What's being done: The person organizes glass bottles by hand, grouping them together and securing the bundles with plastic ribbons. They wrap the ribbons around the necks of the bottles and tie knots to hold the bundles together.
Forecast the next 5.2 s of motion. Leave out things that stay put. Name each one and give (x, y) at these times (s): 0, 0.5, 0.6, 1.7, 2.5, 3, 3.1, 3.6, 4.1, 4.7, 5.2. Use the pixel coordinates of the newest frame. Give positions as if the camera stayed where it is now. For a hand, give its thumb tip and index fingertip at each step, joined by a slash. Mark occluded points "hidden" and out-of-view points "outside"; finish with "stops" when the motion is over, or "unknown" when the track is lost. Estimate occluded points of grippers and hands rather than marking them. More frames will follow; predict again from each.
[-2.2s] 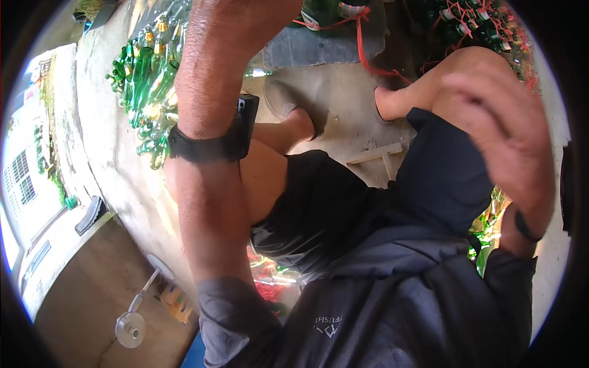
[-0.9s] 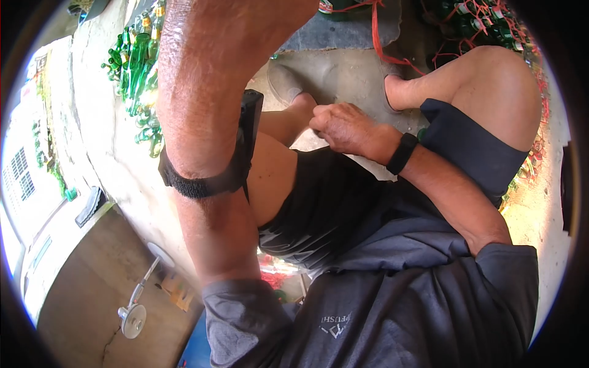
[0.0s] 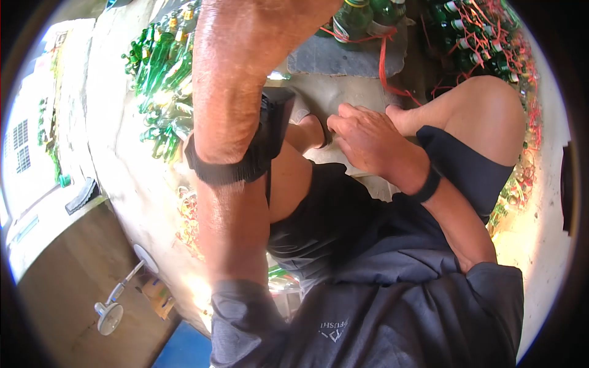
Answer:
red plastic ribbon: (383, 63) (383, 63) (383, 63) (383, 63) (403, 53) (418, 38) (417, 34) (448, 13) outside outside outside
left hand: outside (149, 136)/(150, 80) (204, 164)/(194, 134) (267, 164)/(263, 146) unknown
right hand: (345, 137)/(342, 132) (477, 117)/(477, 103) (485, 117)/(485, 103) (492, 105)/(490, 88) (404, 57)/(394, 49) (406, 53)/(407, 69) (406, 46)/(411, 65) (428, 16)/(438, 37) outside/(443, 2) outside outside

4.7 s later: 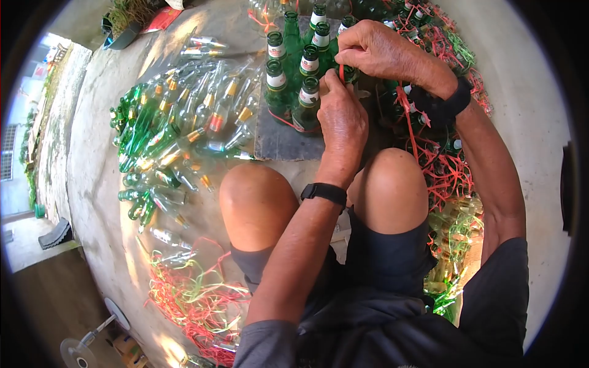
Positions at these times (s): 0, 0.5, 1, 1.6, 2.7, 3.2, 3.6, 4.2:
red plastic ribbon: (342, 72) (345, 64) (359, 73) (355, 87) (392, 131) (356, 92) (373, 86) (389, 68)
left hand: (349, 85)/(336, 73) (352, 87)/(338, 73) (351, 86)/(336, 72) (351, 88)/(335, 71) (353, 106)/(353, 91) (365, 99)/(362, 93) (351, 90)/(357, 95) (325, 91)/(341, 97)
right hand: (342, 58)/(356, 58) (350, 54)/(368, 55) (361, 68)/(378, 73) (360, 91)/(370, 93) (360, 102)/(371, 98) (376, 108)/(386, 114) (413, 95)/(414, 97) (453, 59)/(462, 72)

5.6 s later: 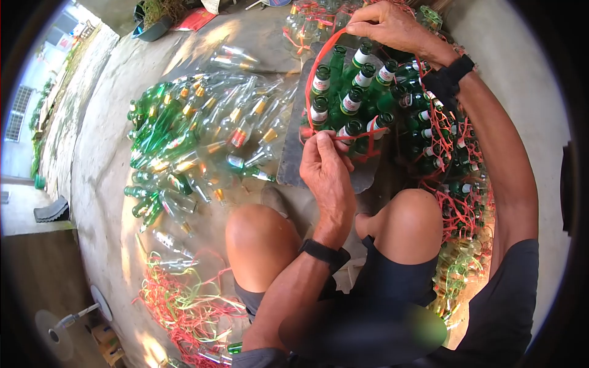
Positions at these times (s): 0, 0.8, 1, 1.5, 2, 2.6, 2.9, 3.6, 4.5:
red plastic ribbon: (318, 61) (313, 86) (313, 87) (313, 88) (313, 89) (333, 131) (339, 131) (352, 133) (355, 133)
left hand: (323, 132)/(338, 135) (317, 121)/(331, 127) (316, 120)/(331, 127) (318, 118)/(333, 125) (319, 117)/(333, 126) (323, 118)/(334, 126) (326, 120)/(334, 127) (372, 153)/(367, 140) (384, 129)/(372, 116)
right hand: (351, 29)/(354, 31) (343, 39)/(356, 42) (345, 40)/(357, 44) (354, 40)/(367, 49) (372, 52)/(378, 61) (397, 73)/(391, 71) (401, 95)/(398, 80) (392, 104)/(401, 100) (397, 104)/(406, 109)

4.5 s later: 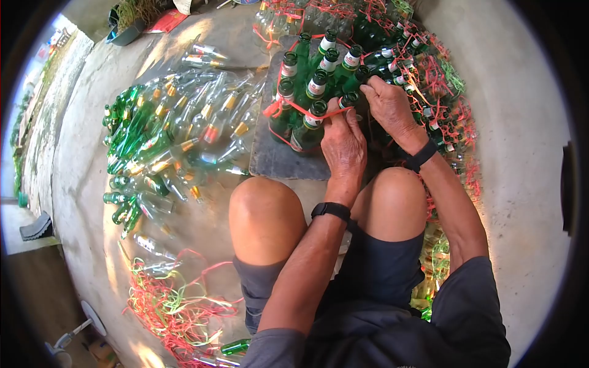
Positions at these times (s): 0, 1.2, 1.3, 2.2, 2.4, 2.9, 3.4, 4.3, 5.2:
left hand: (350, 109)/(338, 98) (348, 111)/(342, 101) (349, 110)/(341, 100) (356, 116)/(340, 99) (357, 117)/(341, 103) (349, 110)/(343, 109) (351, 111)/(342, 104) (351, 110)/(339, 96) (351, 109)/(345, 103)
right hand: (363, 86)/(373, 91) (361, 111)/(367, 114) (358, 112)/(365, 115) (352, 121)/(352, 117) (345, 116)/(343, 112) (338, 103)/(346, 100) (338, 100)/(348, 88) (340, 92)/(351, 82) (365, 96)/(367, 93)

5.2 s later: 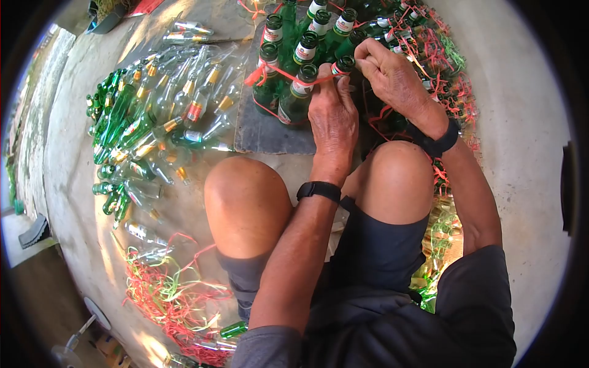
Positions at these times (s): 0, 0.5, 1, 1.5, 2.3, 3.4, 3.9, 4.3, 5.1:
left hand: (344, 75)/(338, 68) (343, 76)/(337, 68) (341, 91)/(323, 66) (339, 88)/(346, 101) (333, 87)/(339, 91) (316, 85)/(316, 98) (315, 86)/(322, 98) (316, 85)/(324, 101) (318, 83)/(330, 99)
right hand: (361, 61)/(363, 58) (360, 84)/(358, 77) (356, 92)/(365, 93) (356, 109)/(362, 106) (366, 115)/(363, 108) (327, 77)/(324, 79) (323, 67)/(317, 69) (331, 59)/(328, 59) (324, 44)/(329, 64)

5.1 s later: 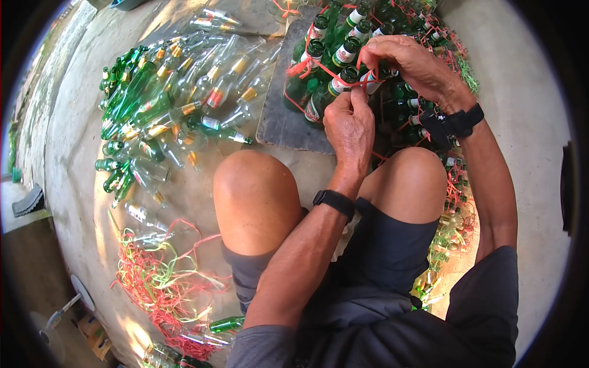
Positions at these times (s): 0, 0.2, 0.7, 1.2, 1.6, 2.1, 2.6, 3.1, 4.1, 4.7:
left hand: (357, 86)/(363, 103) (358, 86)/(365, 102) (362, 86)/(369, 100) (362, 86)/(372, 101) (362, 86)/(371, 101) (358, 95)/(369, 112) (354, 98)/(365, 115) (355, 107)/(364, 125) (362, 94)/(371, 107) (357, 89)/(367, 100)
right hand: (370, 52)/(371, 71) (379, 55)/(359, 54) (381, 59)/(358, 35) (370, 53)/(346, 34) (347, 51)/(338, 40) (346, 51)/(347, 42) (344, 52)/(348, 35) (362, 57)/(352, 42) (366, 103)/(375, 107) (380, 81)/(386, 70)

